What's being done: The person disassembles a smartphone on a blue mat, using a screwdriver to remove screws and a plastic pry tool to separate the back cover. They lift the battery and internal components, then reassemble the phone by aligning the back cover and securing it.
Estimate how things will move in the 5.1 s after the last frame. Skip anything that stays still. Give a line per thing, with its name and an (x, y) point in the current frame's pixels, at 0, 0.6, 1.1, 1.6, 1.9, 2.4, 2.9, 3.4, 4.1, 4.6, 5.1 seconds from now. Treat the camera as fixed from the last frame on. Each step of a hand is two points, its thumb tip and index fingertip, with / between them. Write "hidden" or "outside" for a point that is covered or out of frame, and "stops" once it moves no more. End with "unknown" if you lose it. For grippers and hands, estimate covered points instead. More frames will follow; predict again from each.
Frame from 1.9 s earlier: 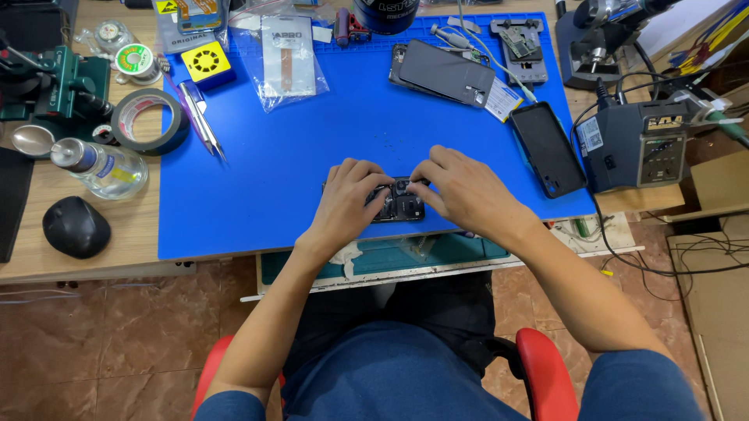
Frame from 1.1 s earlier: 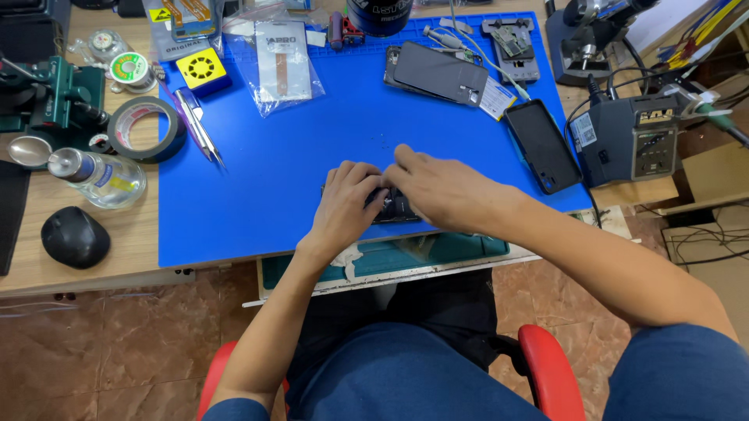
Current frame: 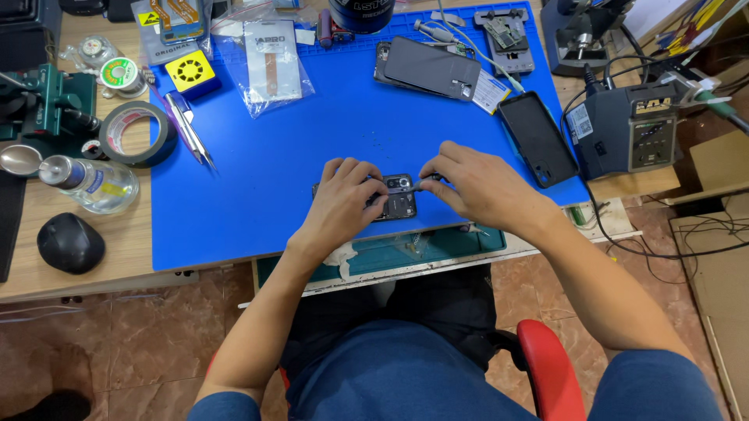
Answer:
gray precision screwdriver: (426, 184) (410, 180) (398, 185) (400, 184) (400, 182) (401, 178) (403, 175) (463, 157) stops
small black camera cover plate: (397, 184) (397, 184) (397, 184) (397, 184) (397, 184) (397, 184) (397, 184) (397, 184) (401, 183) (398, 168) (371, 127)
left hand: (383, 192)/(377, 196) (375, 196)/(375, 196) (375, 198)/(375, 196) (374, 198)/(374, 197) (374, 198)/(375, 197) (375, 198)/(372, 194) (376, 200)/(378, 187) (393, 191)/(394, 181) (386, 201)/(389, 181) (388, 171)/(393, 162) (358, 124)/(365, 111)
right hand: (424, 186)/(428, 176) (405, 184)/(411, 177) (398, 188)/(408, 179) (399, 187)/(406, 177) (400, 195)/(400, 182) (386, 193)/(386, 177) (401, 182)/(405, 165) (463, 159)/(463, 152) (465, 165)/(465, 157) stops

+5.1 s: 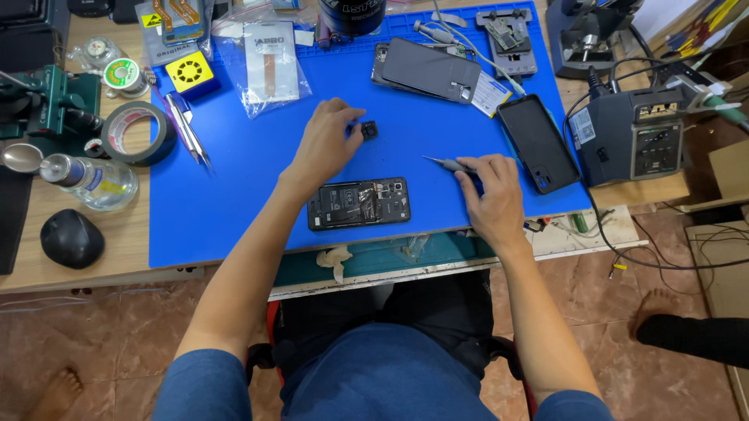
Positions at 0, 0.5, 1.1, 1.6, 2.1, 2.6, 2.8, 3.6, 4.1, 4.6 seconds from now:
gray precision screwdriver: (456, 166) (448, 170) (449, 173) (421, 212) (405, 208) (403, 205) (403, 203) (401, 198) (430, 200) hidden
left hand: (354, 126)/(361, 113) (371, 193)/(373, 187) (377, 189)/(373, 186) (367, 180)/(374, 179) (362, 219)/(372, 218) (360, 218)/(368, 216) (361, 219)/(365, 217) (376, 213)/(372, 212) (358, 150)/(357, 144) (393, 211)/(393, 208)
right hand: (460, 171)/(460, 163) (454, 172)/(451, 167) (449, 178)/(450, 169) (420, 215)/(419, 204) (403, 211)/(406, 202) (378, 207)/(378, 195) (381, 228)/(371, 204) (395, 207)/(404, 196) (424, 204)/(428, 196) (412, 207)/(418, 199)

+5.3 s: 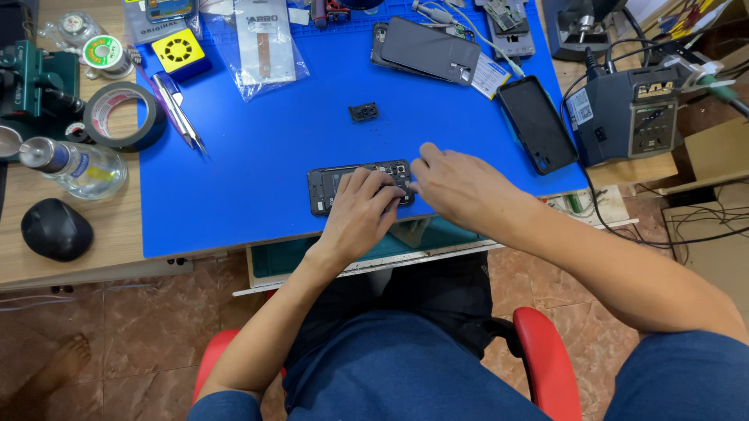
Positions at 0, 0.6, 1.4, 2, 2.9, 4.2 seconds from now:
gray precision screwdriver: hidden hidden (435, 177) (443, 184) hidden (459, 156)
right hand: (417, 187)/(428, 179) (410, 191)/(410, 159) (430, 180)/(439, 170) (435, 187)/(439, 179) (418, 191)/(440, 189) (454, 161)/(457, 153)

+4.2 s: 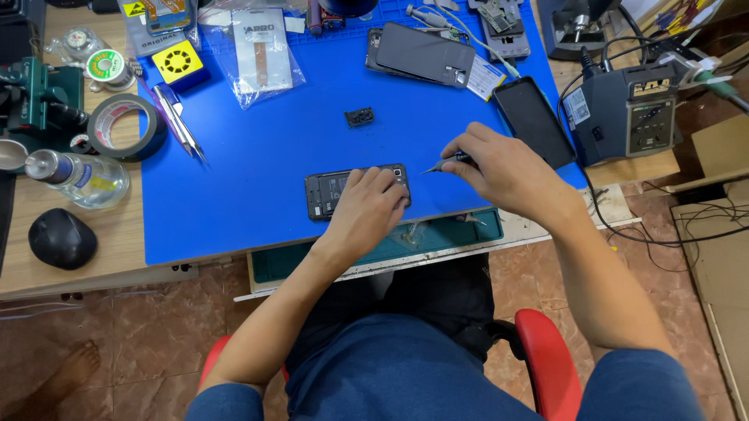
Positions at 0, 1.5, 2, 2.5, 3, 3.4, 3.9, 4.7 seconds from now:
left hand: (407, 199)/(402, 197) (403, 198)/(414, 189) (401, 194)/(411, 191) (399, 200)/(409, 190) (404, 194)/(410, 186) (404, 194)/(403, 192) (402, 195)/(402, 193) (400, 188)/(400, 187)

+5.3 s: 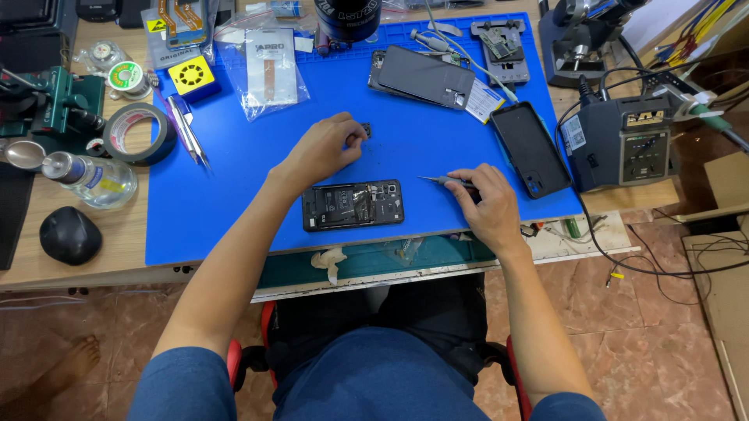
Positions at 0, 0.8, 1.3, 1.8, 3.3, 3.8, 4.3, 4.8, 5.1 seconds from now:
opened black smartphone: (352, 205) (352, 205) (353, 205) (355, 207) (347, 202) (345, 199) (347, 199) (349, 198) (350, 186)
gray precision screwdriver: (452, 181) (454, 176) (462, 155) (463, 123) stops
blue-handled pry tool: (181, 108) (181, 108) (181, 108) (181, 108) (177, 105) (149, 58) (364, 200) (401, 192) (396, 190)
left hand: (357, 143)/(358, 141) (359, 148)/(362, 138) (351, 229)/(345, 176) (348, 236)/(346, 187) (181, 99)/(172, 88) (155, 48)/(144, 43) (335, 221)/(331, 169) (303, 228)/(307, 171) (311, 179)/(298, 133)
right hand: (448, 178)/(450, 176) (450, 175)/(455, 170) (463, 158)/(469, 154) (398, 202)/(405, 177) (356, 229)/(359, 176) (351, 226)/(360, 174) (360, 211)/(358, 203) (393, 189)/(396, 195) (388, 192)/(385, 202)

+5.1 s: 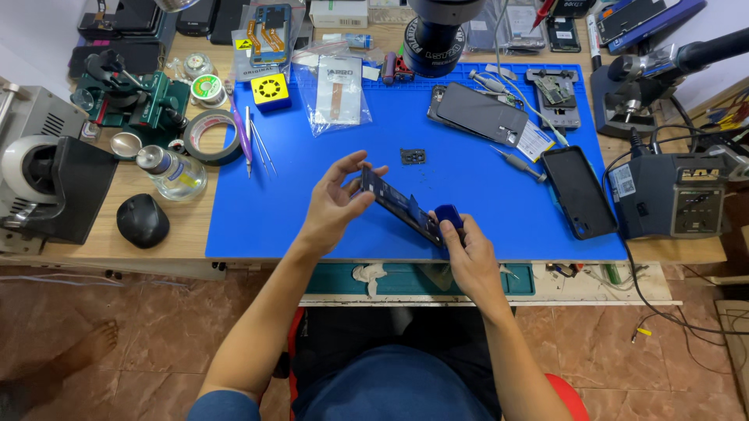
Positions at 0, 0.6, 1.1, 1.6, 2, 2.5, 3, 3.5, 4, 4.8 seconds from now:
opened black smartphone: (404, 208) (390, 197) (392, 200) (391, 203) (394, 204) (398, 205) (397, 203) (394, 203) (396, 200) (423, 148)
blue-handled pry tool: (448, 218) (494, 213) (474, 225) (485, 201) (481, 190) stops
left hand: (375, 197)/(367, 154) (370, 180)/(349, 162) (376, 187)/(350, 165) (383, 193)/(348, 168) (385, 194)/(351, 165) (406, 203)/(355, 154) (406, 205)/(354, 155) (403, 200)/(353, 154) (400, 199)/(351, 155) (434, 144)/(352, 102)
right hand: (445, 219)/(437, 227) (484, 206)/(487, 203) (456, 219)/(459, 216) (469, 205)/(490, 182) (507, 149)/(502, 150) (564, 51)/(560, 40) outside outside outside (517, 146)/(522, 132)

